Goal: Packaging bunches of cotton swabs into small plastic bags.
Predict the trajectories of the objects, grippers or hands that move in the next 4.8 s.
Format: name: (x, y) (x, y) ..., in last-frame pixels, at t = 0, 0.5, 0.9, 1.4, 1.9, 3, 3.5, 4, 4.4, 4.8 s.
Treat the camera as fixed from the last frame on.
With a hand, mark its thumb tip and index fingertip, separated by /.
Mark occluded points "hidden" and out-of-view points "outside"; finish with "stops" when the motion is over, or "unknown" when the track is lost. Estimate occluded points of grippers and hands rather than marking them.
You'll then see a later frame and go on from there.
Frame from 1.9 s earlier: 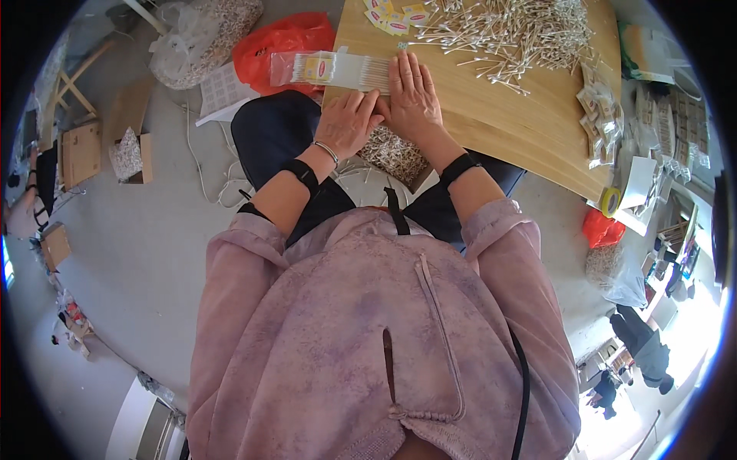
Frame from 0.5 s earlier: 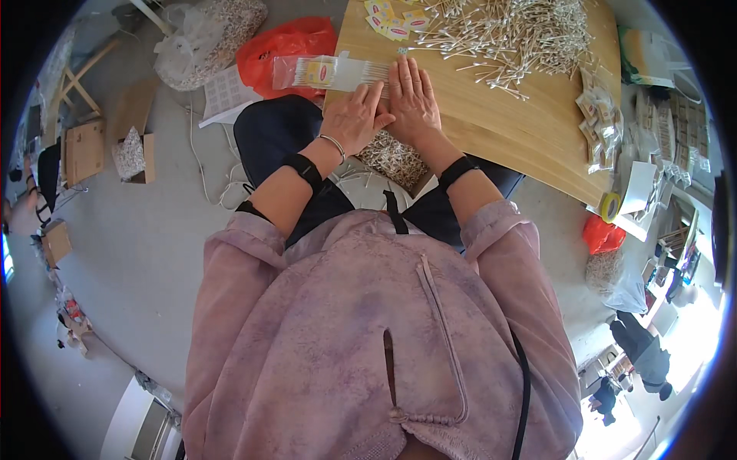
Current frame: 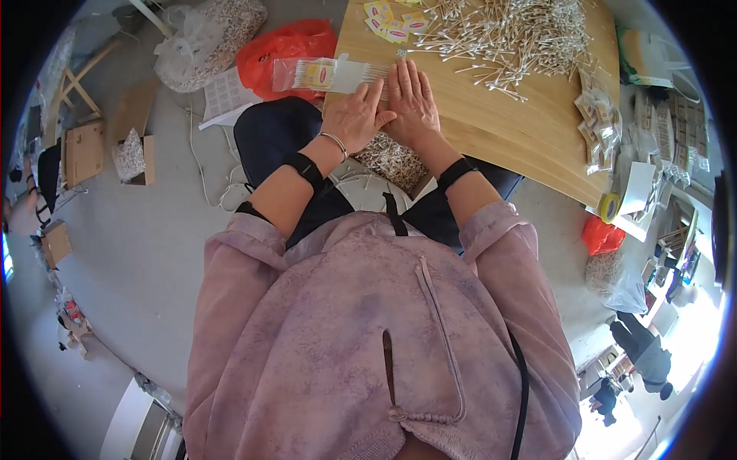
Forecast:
bunch of cotton swabs: (380, 76) (381, 75) (380, 76) (381, 76) (382, 77) (374, 84) (370, 86) stops
left hand: (395, 114)/(378, 79) (395, 112)/(376, 78) (394, 107)/(378, 73) (393, 106)/(379, 72) (379, 95)/(377, 71) (354, 71)/(360, 55) (351, 68)/(361, 56) (351, 65)/(364, 55) (350, 65)/(364, 59) (360, 72)/(363, 61)
right hand: (380, 104)/(394, 67) (379, 107)/(394, 66) (374, 109)/(394, 66) (374, 107)/(393, 66) (377, 101)/(392, 65) (367, 106)/(390, 71) (360, 105)/(385, 70) stops

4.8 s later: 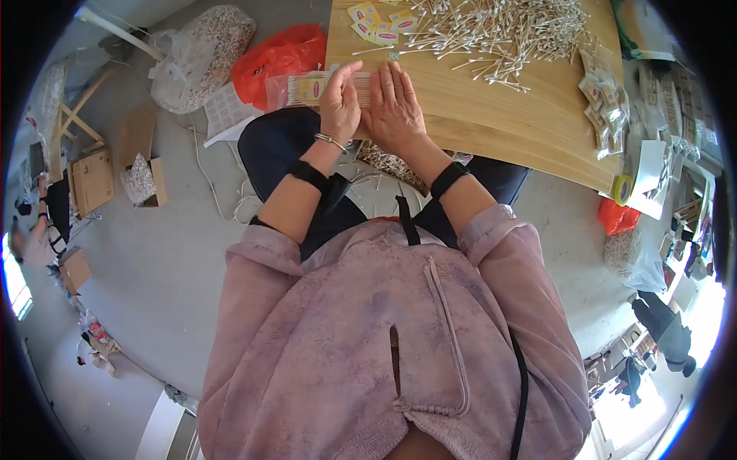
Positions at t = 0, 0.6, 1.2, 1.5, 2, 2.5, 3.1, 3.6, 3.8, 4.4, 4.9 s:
clear plastic bag with yellow label: (303, 90) (303, 90) (303, 90) (303, 90) (303, 90) (310, 88) (317, 88) (321, 88) (319, 87) (319, 87) (316, 81)
bunch of cotton swabs: (364, 89) (368, 87) (368, 86) (365, 87) (364, 88) (360, 88) (347, 88) (336, 88) (329, 87) (319, 87) (314, 81)
left hand: (355, 78)/(357, 67) (363, 101)/(370, 80) (365, 100)/(370, 82) (353, 83)/(355, 61) (347, 81)/(355, 63) (301, 78)/(294, 64) (306, 74)/(308, 64) (305, 75)/(313, 64) (306, 75)/(312, 62) (309, 75)/(318, 64) (308, 77)/(315, 69)
right hand: (359, 110)/(378, 72) (360, 108)/(379, 68) (365, 110)/(379, 71) (362, 108)/(379, 70) (357, 113)/(379, 73) (355, 111)/(374, 71) (344, 109)/(361, 67) (332, 109)/(351, 66) (327, 107)/(345, 65) (328, 83)/(345, 50) (316, 91)/(333, 55)

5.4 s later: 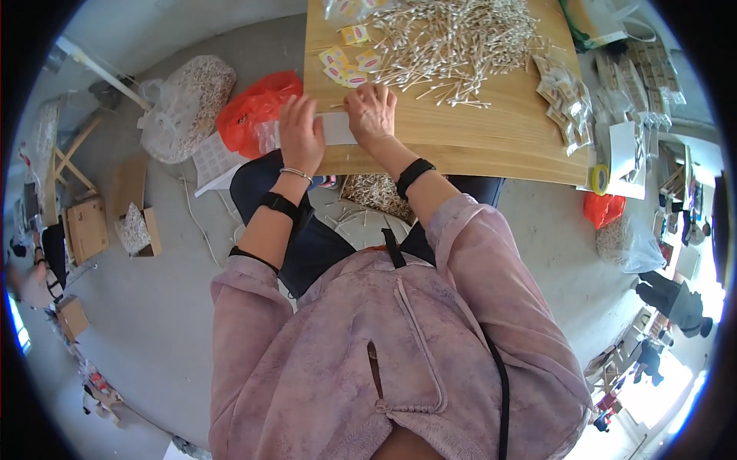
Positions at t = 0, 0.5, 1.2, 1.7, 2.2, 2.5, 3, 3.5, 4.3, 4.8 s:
small bunch of cotton swabs: hidden (387, 79) (373, 110) (369, 115) (363, 128) (364, 128) (374, 127) (374, 127) (358, 131) (359, 129)
left hand: (313, 119)/(308, 103) (357, 140)/(359, 136) (355, 133)/(349, 107) (359, 118)/(359, 101) (360, 138)/(361, 116) (359, 137)/(362, 124) (362, 132)/(365, 122) (361, 131)/(363, 119) (354, 134)/(353, 109) (355, 133)/(359, 112)
right hand: (347, 109)/(348, 102) (402, 95)/(400, 79) (385, 132)/(389, 113) (376, 125)/(379, 106) (373, 133)/(369, 126) (380, 109)/(376, 100) (402, 148)/(405, 142) (420, 129)/(423, 126) (358, 157)/(371, 120) (358, 165)/(372, 125)

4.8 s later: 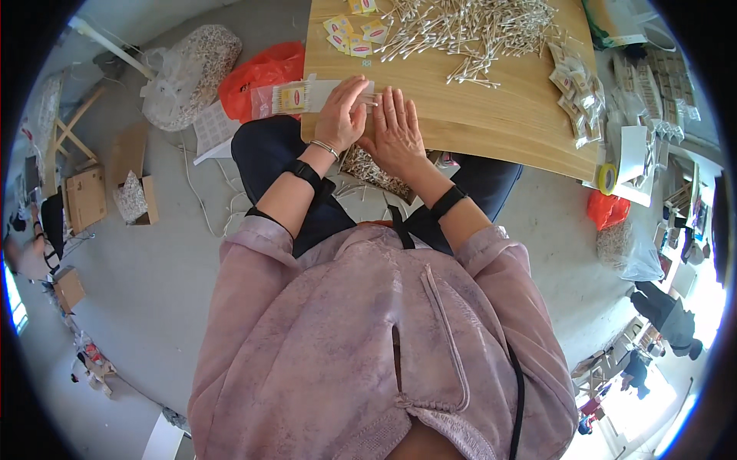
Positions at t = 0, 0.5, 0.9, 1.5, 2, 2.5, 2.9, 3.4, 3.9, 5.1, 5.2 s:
left hand: (360, 103)/(366, 81) (344, 98)/(352, 73) (346, 96)/(351, 71) (351, 96)/(354, 73) (350, 95)/(356, 70) (352, 99)/(360, 73) (348, 98)/(352, 69) (365, 105)/(368, 89) (368, 106)/(370, 91) (367, 105)/(362, 82) (363, 103)/(352, 74)
right hand: (361, 136)/(379, 97) (381, 104)/(381, 98) (383, 96)/(384, 91) (379, 94)/(373, 81) (383, 109)/(387, 78) (376, 106)/(373, 95) (380, 96)/(382, 69) (413, 65)/(407, 42) (380, 85)/(381, 73) (414, 61)/(417, 58) (427, 65)/(429, 63)

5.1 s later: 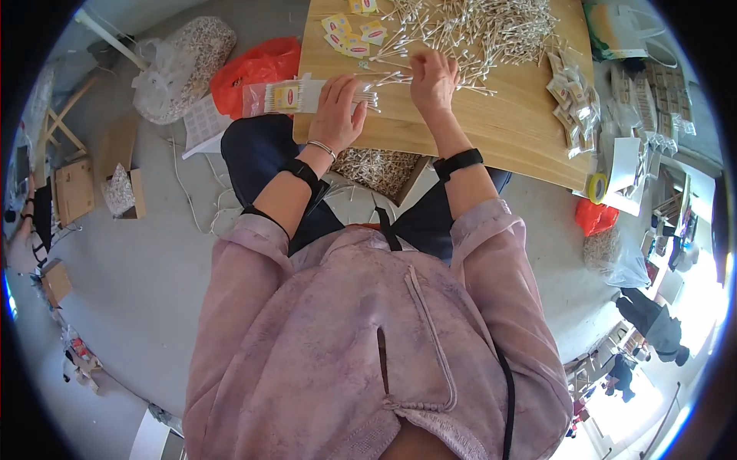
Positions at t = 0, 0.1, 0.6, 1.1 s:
left hand: (361, 107)/(358, 83) (358, 104)/(348, 74) (356, 101)/(341, 68) (358, 104)/(347, 73)
right hand: (412, 64)/(415, 61) (424, 69)/(426, 67) (393, 111)/(393, 103) (374, 85)/(376, 77)

